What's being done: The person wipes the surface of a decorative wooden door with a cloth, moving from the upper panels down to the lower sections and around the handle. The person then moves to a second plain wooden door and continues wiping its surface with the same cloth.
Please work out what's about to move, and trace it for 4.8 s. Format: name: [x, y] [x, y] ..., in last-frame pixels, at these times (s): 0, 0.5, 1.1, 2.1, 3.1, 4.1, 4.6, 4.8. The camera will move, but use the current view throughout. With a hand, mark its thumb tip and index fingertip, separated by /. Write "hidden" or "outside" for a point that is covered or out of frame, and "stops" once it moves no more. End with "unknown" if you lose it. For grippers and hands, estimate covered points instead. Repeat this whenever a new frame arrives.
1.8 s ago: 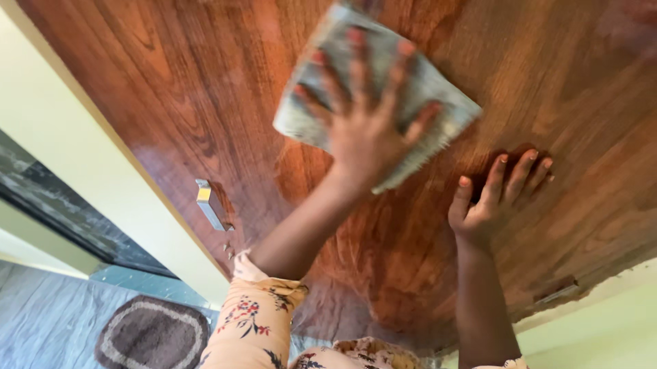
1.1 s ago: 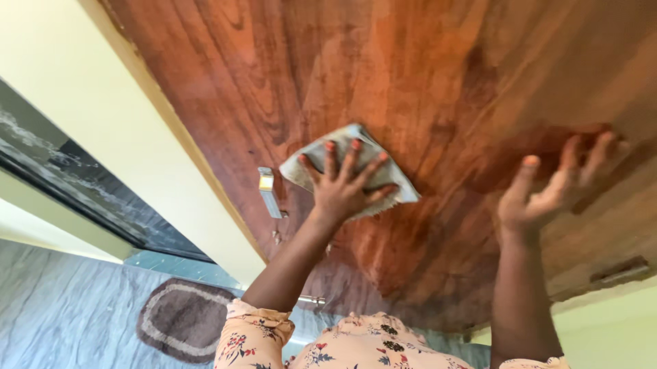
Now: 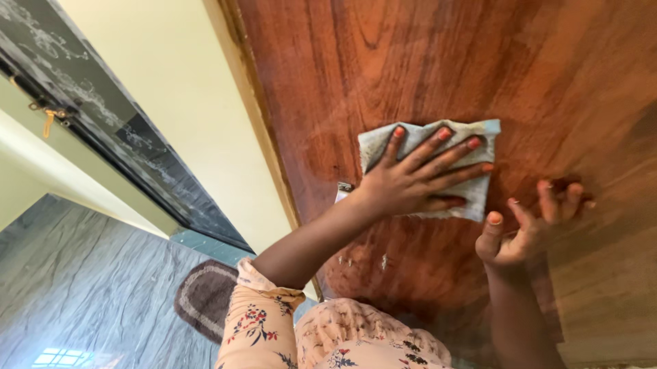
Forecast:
grey cleaning cloth: [429, 169] [312, 102] [314, 185] [297, 171] [386, 176] [483, 226] [390, 165] [448, 142]
left hand: [461, 208]/[481, 167] [371, 134]/[349, 74] [340, 195]/[331, 169] [332, 190]/[330, 161] [436, 193]/[426, 148] [523, 254]/[548, 226] [443, 184]/[421, 132] [517, 175]/[496, 114]
right hand: [495, 215]/[507, 202] [415, 203]/[456, 183] [417, 203]/[454, 186] [418, 202]/[454, 185] [552, 227]/[560, 213] [640, 242]/outside [614, 221]/[645, 205] [612, 220]/[639, 206]

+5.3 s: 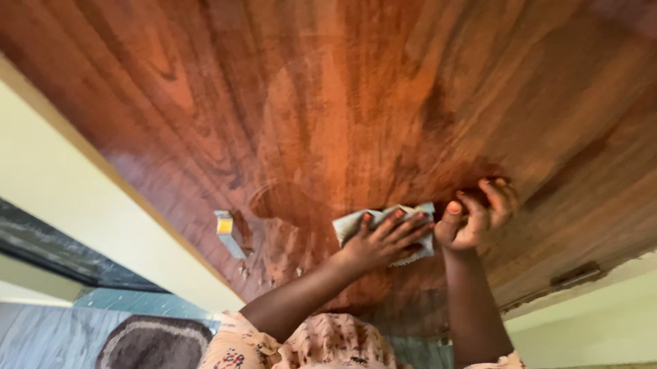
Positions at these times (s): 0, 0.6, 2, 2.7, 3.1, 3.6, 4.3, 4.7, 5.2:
grey cleaning cloth: [388, 233] [325, 206] [383, 188] [460, 225] [566, 197] [589, 226] [585, 212] outside [572, 271]
left hand: [422, 249]/[431, 224] [356, 221]/[372, 215] [432, 211]/[428, 168] [418, 242]/[427, 220] [435, 225]/[439, 207] [429, 223]/[433, 206] [488, 244]/[498, 226] [496, 235]/[499, 217] [496, 234]/[499, 217]
right hand: [455, 206]/[462, 194] [442, 193]/[463, 187] [411, 242]/[445, 214] [418, 246]/[444, 205] [522, 195]/[586, 167] [561, 221]/[598, 206] [514, 216]/[563, 183] [648, 206]/outside [534, 250]/[591, 254]

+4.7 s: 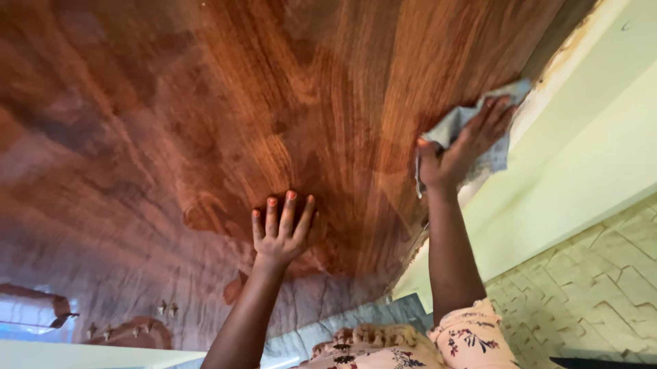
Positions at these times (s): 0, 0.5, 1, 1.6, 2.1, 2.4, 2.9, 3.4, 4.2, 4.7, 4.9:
grey cleaning cloth: [474, 133] [415, 215] [370, 191] [453, 177] [369, 240] [356, 213] [322, 210] [251, 158] [230, 267] [131, 239] [172, 248]
left hand: [316, 211]/[309, 193] [317, 209]/[310, 193] [314, 219]/[307, 195] [320, 216]/[308, 195] [319, 214]/[309, 195] [319, 232]/[298, 206] [353, 251]/[324, 202] [308, 166]/[264, 136] [269, 266]/[254, 254] [199, 212]/[158, 196] [231, 243]/[212, 222]
right hand: [422, 144]/[488, 102] [383, 206]/[426, 194] [324, 213]/[341, 179] [420, 171]/[473, 154] [339, 253]/[365, 226] [315, 236]/[324, 203] [305, 217]/[323, 193] [327, 222]/[345, 195] [318, 225]/[332, 204] [260, 249]/[268, 231] [233, 256]/[239, 236]

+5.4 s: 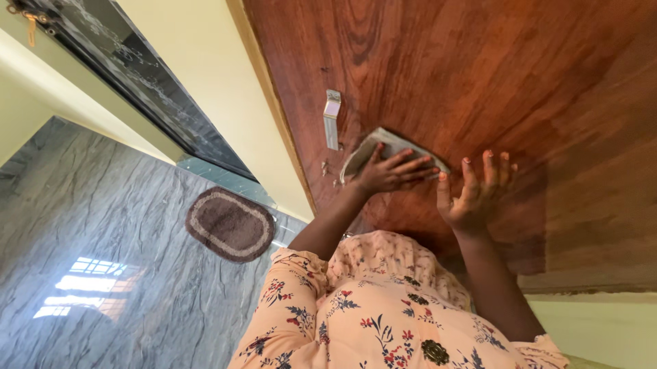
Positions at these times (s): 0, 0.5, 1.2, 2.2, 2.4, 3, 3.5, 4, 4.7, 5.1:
grey cleaning cloth: [388, 159] [331, 37] [302, 128] [296, 87] [311, 123] [315, 118] [310, 131] [325, 160] [378, 151] [430, 134]
left hand: [424, 183]/[438, 169] [388, 42]/outside [333, 132]/[329, 112] [328, 99]/[327, 70] [331, 133]/[339, 112] [334, 113]/[351, 113] [330, 144]/[339, 130] [353, 166]/[332, 147] [398, 163]/[408, 144] [483, 156]/[481, 118]
right hand: [444, 174]/[465, 159] [408, 151]/[425, 130] [388, 143]/[410, 125] [389, 144]/[411, 125] [390, 145]/[410, 126] [390, 143]/[412, 125] [390, 143]/[411, 125] [388, 142]/[408, 124] [424, 174]/[432, 159] [454, 195]/[466, 181]

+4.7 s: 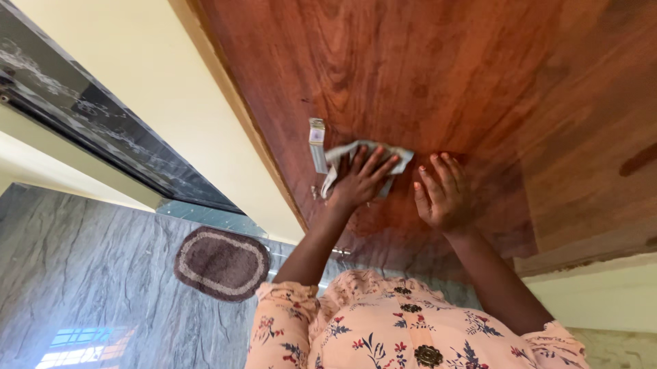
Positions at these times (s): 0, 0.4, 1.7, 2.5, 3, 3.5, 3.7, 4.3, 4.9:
grey cleaning cloth: [366, 167] [417, 144] [533, 165] [537, 212] outside [620, 227] [592, 236] [591, 190] [501, 212]
left hand: [388, 175]/[394, 156] [471, 157]/[464, 123] [583, 181]/[605, 154] [557, 229]/[586, 210] outside [635, 240]/outside [605, 242]/[648, 245] [620, 211]/outside [521, 230]/[547, 216]
right hand: [418, 183]/[423, 167] [451, 198]/[460, 183] [585, 196]/[632, 181] [645, 230]/outside outside outside outside [640, 240]/outside [546, 234]/[561, 219]

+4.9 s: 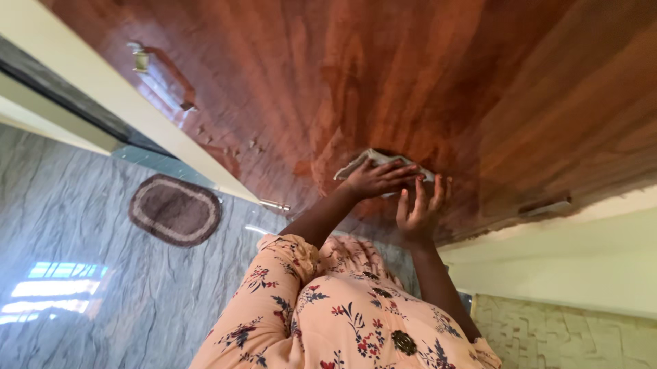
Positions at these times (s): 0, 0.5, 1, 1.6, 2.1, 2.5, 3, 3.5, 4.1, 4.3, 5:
grey cleaning cloth: [382, 169] [331, 156] [283, 129] [294, 161] [240, 120] [237, 144] [226, 134] [181, 112] [203, 142] [214, 152] [266, 175]
left hand: [402, 190]/[418, 176] [352, 177]/[369, 162] [321, 142]/[306, 112] [312, 179]/[322, 163] [263, 134]/[266, 110] [258, 147]/[254, 132] [242, 143]/[237, 123] [200, 118]/[186, 95] [222, 149]/[212, 133] [233, 156]/[223, 140] [270, 161]/[249, 158]
right hand: [406, 192]/[420, 177] [377, 188]/[388, 175] [319, 168]/[328, 151] [297, 162]/[297, 145] [279, 149]/[280, 129] [277, 146]/[275, 123] [277, 145]/[275, 123] [280, 146]/[279, 126] [281, 146]/[280, 128] [280, 146]/[279, 129] [294, 160]/[285, 139]

